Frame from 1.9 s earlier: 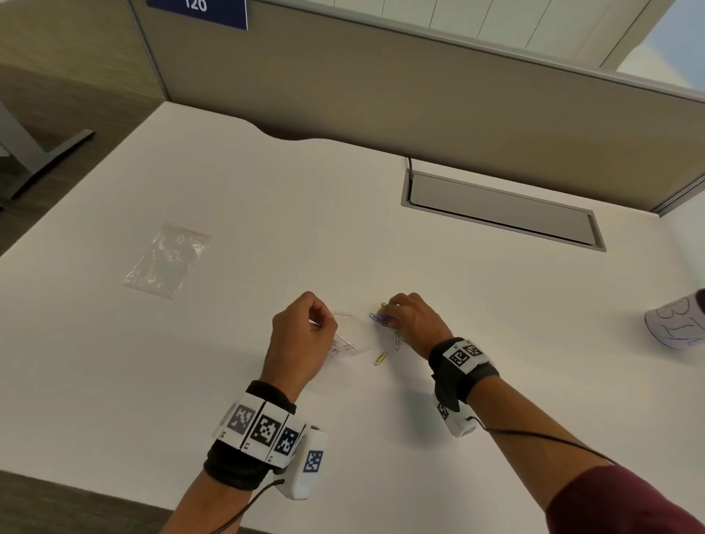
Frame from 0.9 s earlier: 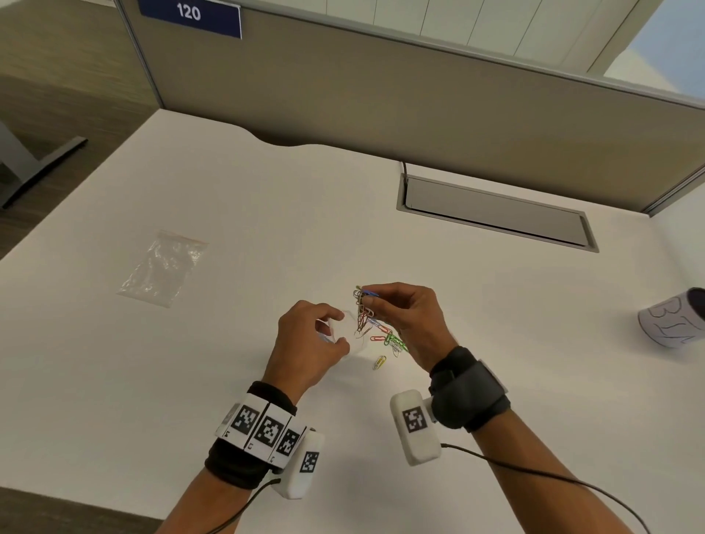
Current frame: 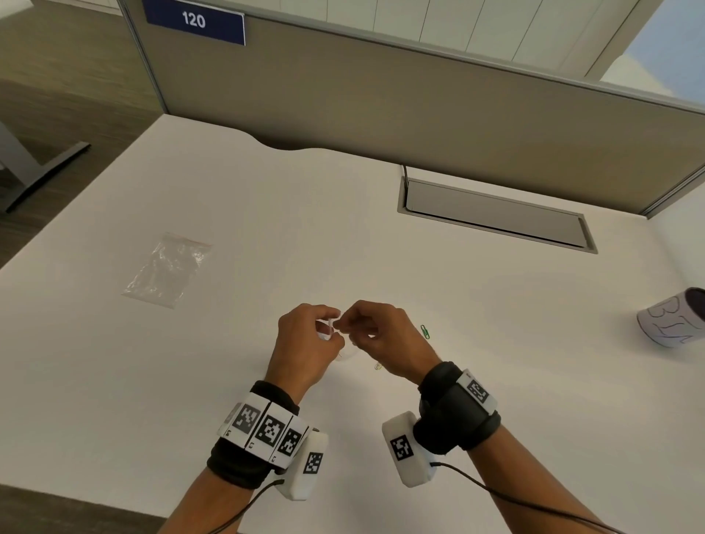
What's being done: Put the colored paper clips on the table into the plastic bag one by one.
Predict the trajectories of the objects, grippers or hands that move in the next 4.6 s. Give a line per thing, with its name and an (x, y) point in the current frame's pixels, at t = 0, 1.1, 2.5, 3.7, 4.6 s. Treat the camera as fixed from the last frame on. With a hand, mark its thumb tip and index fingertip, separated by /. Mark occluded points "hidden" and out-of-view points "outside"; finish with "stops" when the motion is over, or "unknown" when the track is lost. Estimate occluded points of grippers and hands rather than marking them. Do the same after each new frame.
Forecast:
clear zip bag with paper clips: (344, 344) (339, 335) (335, 332) stops
left hand: (339, 333)/(336, 308) (317, 337)/(329, 320) (314, 330)/(323, 311) (322, 327)/(328, 309) (319, 327)/(323, 307)
right hand: (357, 335)/(343, 327) (389, 346)/(383, 342) (401, 369)/(410, 334) (391, 342)/(387, 346) (382, 303)/(382, 297)

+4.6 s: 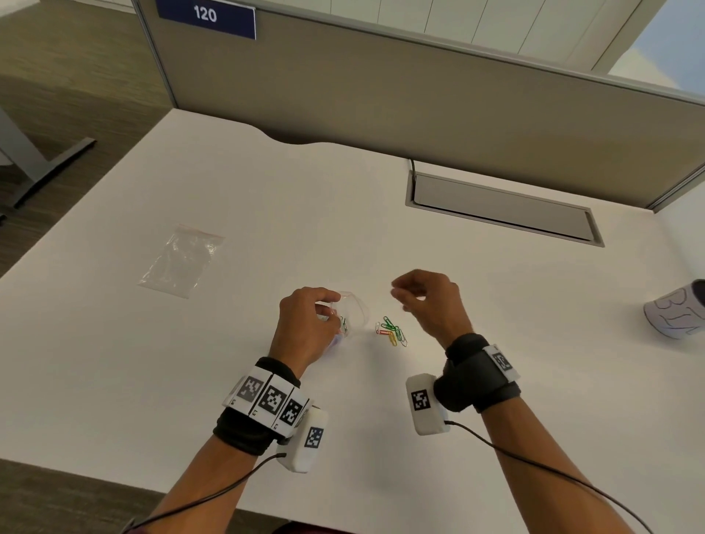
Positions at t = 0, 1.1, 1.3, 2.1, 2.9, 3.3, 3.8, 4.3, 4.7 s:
right hand: (394, 292)/(394, 286) (399, 325)/(395, 323) (400, 323)/(398, 318) (391, 314)/(383, 301) (392, 334)/(389, 329) (396, 335)/(386, 333) (356, 314)/(356, 308) (381, 338)/(389, 329) (380, 343)/(391, 336)

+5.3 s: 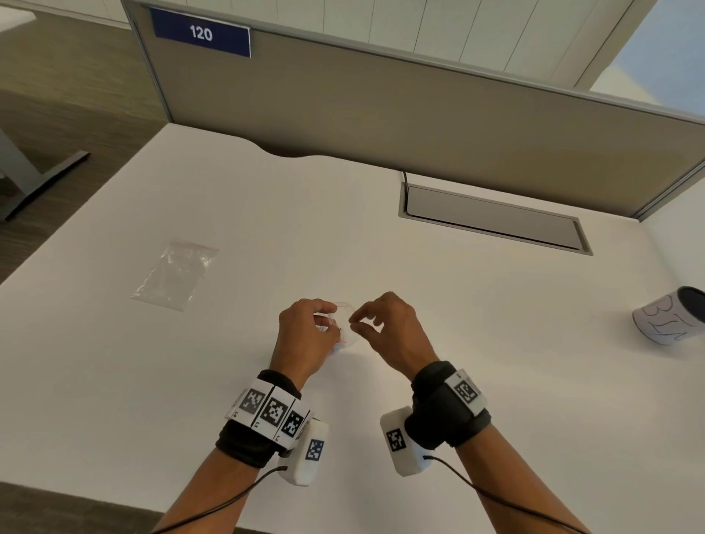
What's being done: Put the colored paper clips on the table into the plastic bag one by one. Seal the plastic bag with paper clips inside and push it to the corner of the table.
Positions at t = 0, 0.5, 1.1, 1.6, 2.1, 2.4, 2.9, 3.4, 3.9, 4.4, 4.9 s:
clear zip bag with paper clips: (345, 328) (350, 338) (374, 329) (378, 326) (394, 339) (388, 344) (391, 337) (391, 337) (397, 339) stops
left hand: (335, 323)/(332, 304) (353, 316)/(343, 297) (365, 331)/(361, 318) (367, 306)/(354, 295) (387, 326)/(379, 316) (395, 318)/(392, 320) (394, 315)/(393, 312) (394, 315)/(392, 315) (392, 317)/(388, 315) (395, 319)/(393, 320) (391, 318)/(387, 317)
right hand: (354, 327)/(351, 322) (363, 327)/(362, 328) (400, 320)/(405, 319) (414, 309)/(423, 286) (406, 315)/(425, 305) (403, 315)/(426, 309) (410, 311)/(432, 306) (410, 314)/(427, 306) (409, 314)/(432, 309) (405, 318)/(421, 306) (407, 316)/(425, 311)

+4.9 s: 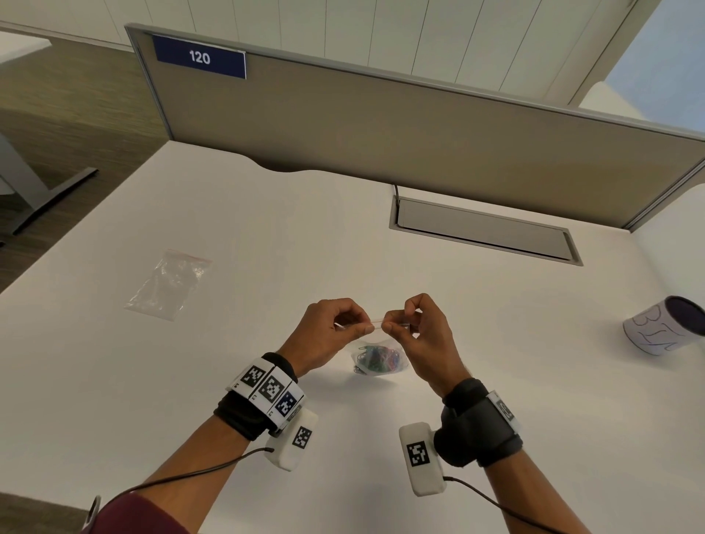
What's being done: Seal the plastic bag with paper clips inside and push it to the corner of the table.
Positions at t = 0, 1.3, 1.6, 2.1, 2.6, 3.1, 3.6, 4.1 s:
clear zip bag with paper clips: (378, 350) (381, 346) (371, 354) (367, 351) (366, 345) (368, 334) (366, 327) (366, 329)
left hand: (372, 326)/(368, 326) (364, 321)/(365, 324) (369, 327)/(370, 328) (367, 323)/(365, 323) (370, 320)/(367, 320) (366, 319)/(366, 313) (360, 311)/(360, 308) (366, 302)/(362, 288)
right hand: (388, 324)/(405, 319) (392, 324)/(409, 322) (381, 333)/(380, 331) (380, 335)/(383, 333) (383, 334)/(387, 330) (390, 330)/(392, 330) (396, 316)/(402, 320) (381, 306)/(374, 304)

